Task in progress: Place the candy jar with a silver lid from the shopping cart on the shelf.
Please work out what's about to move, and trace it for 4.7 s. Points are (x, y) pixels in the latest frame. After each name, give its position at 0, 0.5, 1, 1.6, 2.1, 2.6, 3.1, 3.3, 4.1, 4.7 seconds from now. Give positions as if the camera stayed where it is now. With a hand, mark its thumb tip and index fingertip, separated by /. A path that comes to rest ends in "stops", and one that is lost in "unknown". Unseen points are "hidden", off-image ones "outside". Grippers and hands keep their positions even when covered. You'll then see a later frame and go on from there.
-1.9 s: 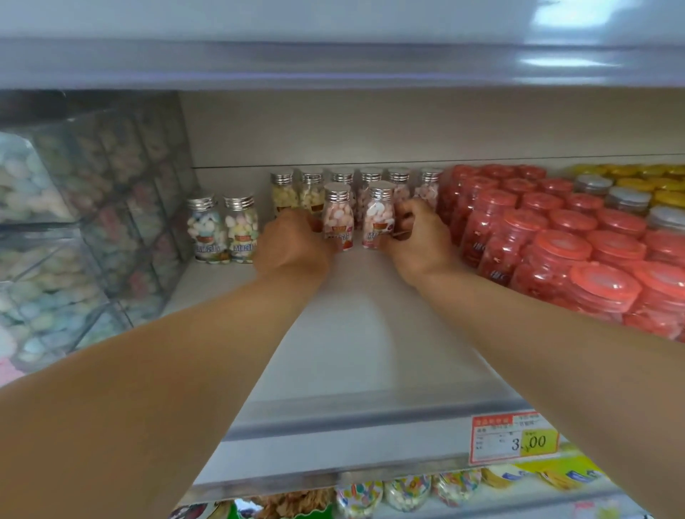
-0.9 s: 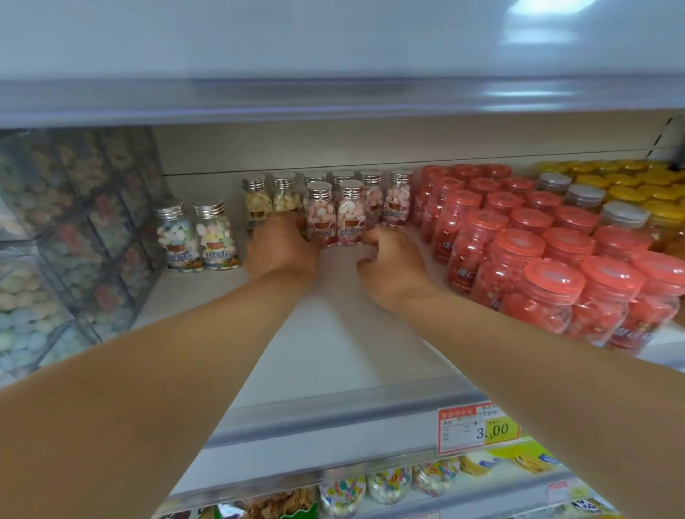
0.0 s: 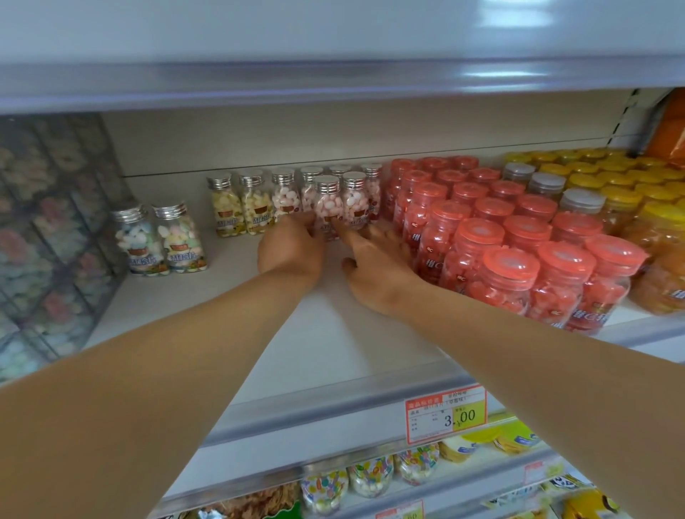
pink candy jar with silver lid: (329, 205) (338, 203) (345, 202) stops
pink candy jar with silver lid: (356, 200) (364, 199) (371, 196) stops
left hand: (312, 218)/(325, 225) (297, 244)/(307, 241) (297, 252)/(304, 234) (224, 281)/(252, 262) outside outside outside outside outside outside
right hand: (345, 255)/(333, 213) (319, 245)/(319, 216) (317, 238)/(323, 213) (285, 257)/(269, 260) outside outside outside outside outside outside

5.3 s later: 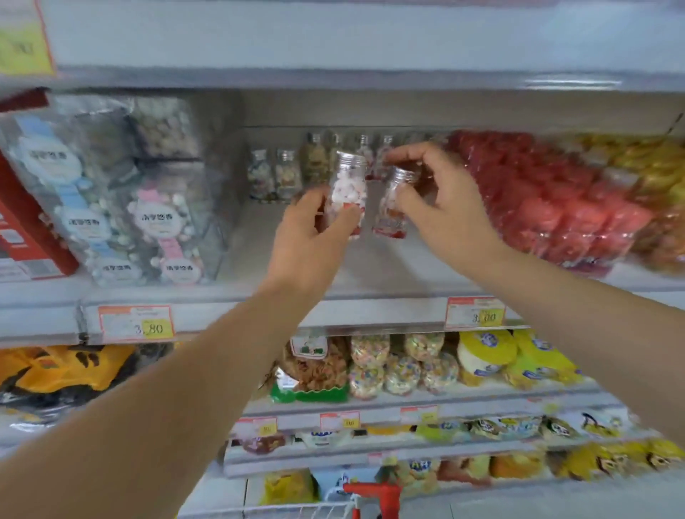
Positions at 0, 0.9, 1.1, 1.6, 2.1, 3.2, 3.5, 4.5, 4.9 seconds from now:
pink candy jar with silver lid: (347, 193) (363, 192) (369, 190) (374, 175) (367, 170) (368, 163) (369, 162) hidden hidden
pink candy jar with silver lid: (395, 202) (416, 182) (414, 181) (414, 162) (411, 157) stops
left hand: (354, 204)/(347, 223) (361, 211)/(349, 210) (364, 202)/(355, 202) (372, 187)/(361, 188) (366, 184)/(350, 181) (376, 189)/(366, 184) (375, 190)/(370, 180) (415, 149)/(424, 113) (423, 145)/(422, 128)
right hand: (396, 190)/(387, 159) (394, 228)/(388, 220) (385, 219)/(378, 214) (390, 206)/(386, 187) (392, 203)/(393, 184) (404, 198)/(416, 177) (414, 186)/(416, 173) (450, 146)/(442, 135) (445, 146)/(445, 135)

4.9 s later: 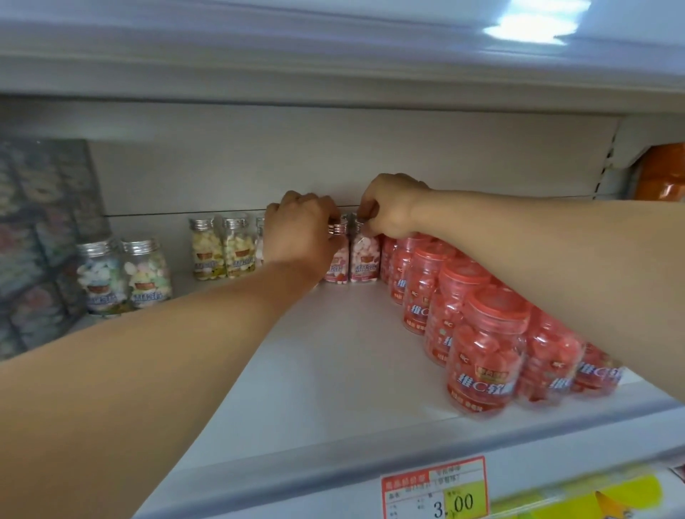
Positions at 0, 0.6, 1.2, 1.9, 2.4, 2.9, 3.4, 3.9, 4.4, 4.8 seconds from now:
left hand: (337, 226)/(335, 208) (298, 268)/(273, 211) (237, 291)/(229, 245) unknown
right hand: (367, 227)/(366, 215) (333, 232)/(329, 211) (275, 264)/(269, 258) outside outside outside outside outside outside outside

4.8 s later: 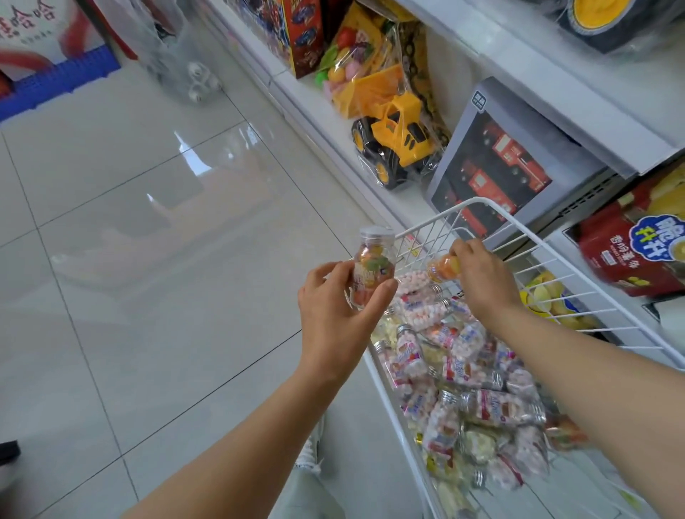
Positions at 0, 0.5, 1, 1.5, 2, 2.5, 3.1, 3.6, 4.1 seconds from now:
mixed fruit candy jar with pale gray lid: (372, 266) (385, 258) outside hidden hidden hidden hidden hidden hidden
orange candy jar with yellow lid: (446, 268) (453, 265) outside hidden hidden hidden hidden hidden hidden
left hand: (395, 280)/(374, 272) (410, 270)/(385, 262) outside unknown
right hand: (474, 283)/(459, 255) (465, 262)/(463, 239) unknown

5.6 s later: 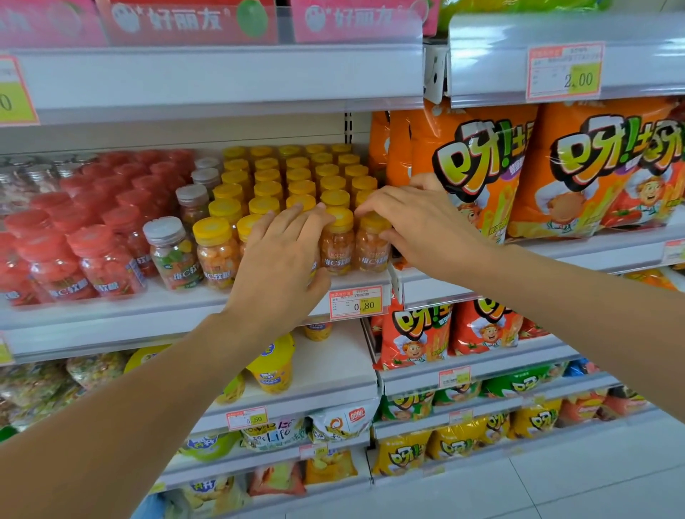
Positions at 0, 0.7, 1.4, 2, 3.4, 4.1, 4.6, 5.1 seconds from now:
orange candy jar with yellow lid: (374, 241) (363, 231) (363, 231) hidden hidden hidden hidden hidden
left hand: (322, 271)/(329, 222) (270, 259)/(270, 217) (108, 282)/(108, 224) (111, 282)/(102, 225) outside outside outside outside
right hand: (383, 231)/(361, 209) (333, 228)/(332, 211) (135, 245)/(153, 211) (151, 237)/(181, 218) outside outside outside outside

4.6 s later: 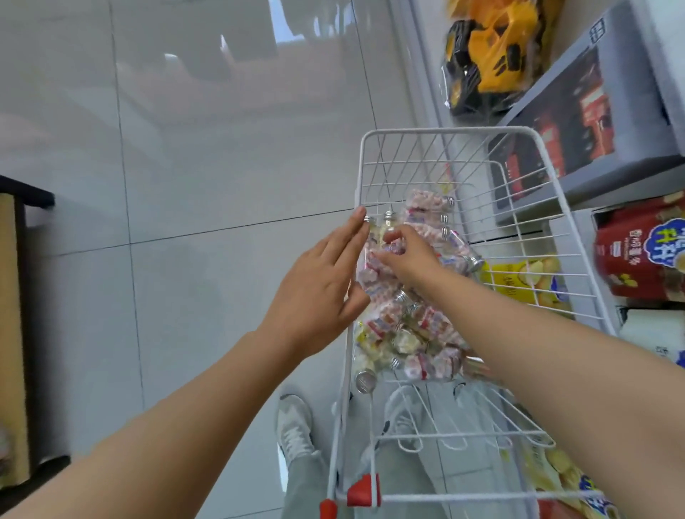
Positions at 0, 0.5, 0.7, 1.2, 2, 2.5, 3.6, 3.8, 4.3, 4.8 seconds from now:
pink candy jar with silver lid: (383, 254) (390, 205) (351, 195) (337, 227) (434, 147) hidden hidden hidden hidden hidden
pink candy jar with silver lid: hidden hidden hidden (372, 252) (456, 184) hidden hidden hidden hidden hidden
left hand: (362, 280)/(367, 221) (403, 195)/(394, 200) (358, 175)/(364, 191) (341, 210)/(352, 228) (452, 131)/(448, 158) unknown
right hand: (376, 249)/(385, 239) (398, 244)/(392, 202) (405, 208)/(395, 203) (363, 258)/(371, 264) (446, 206)/(454, 171) unknown

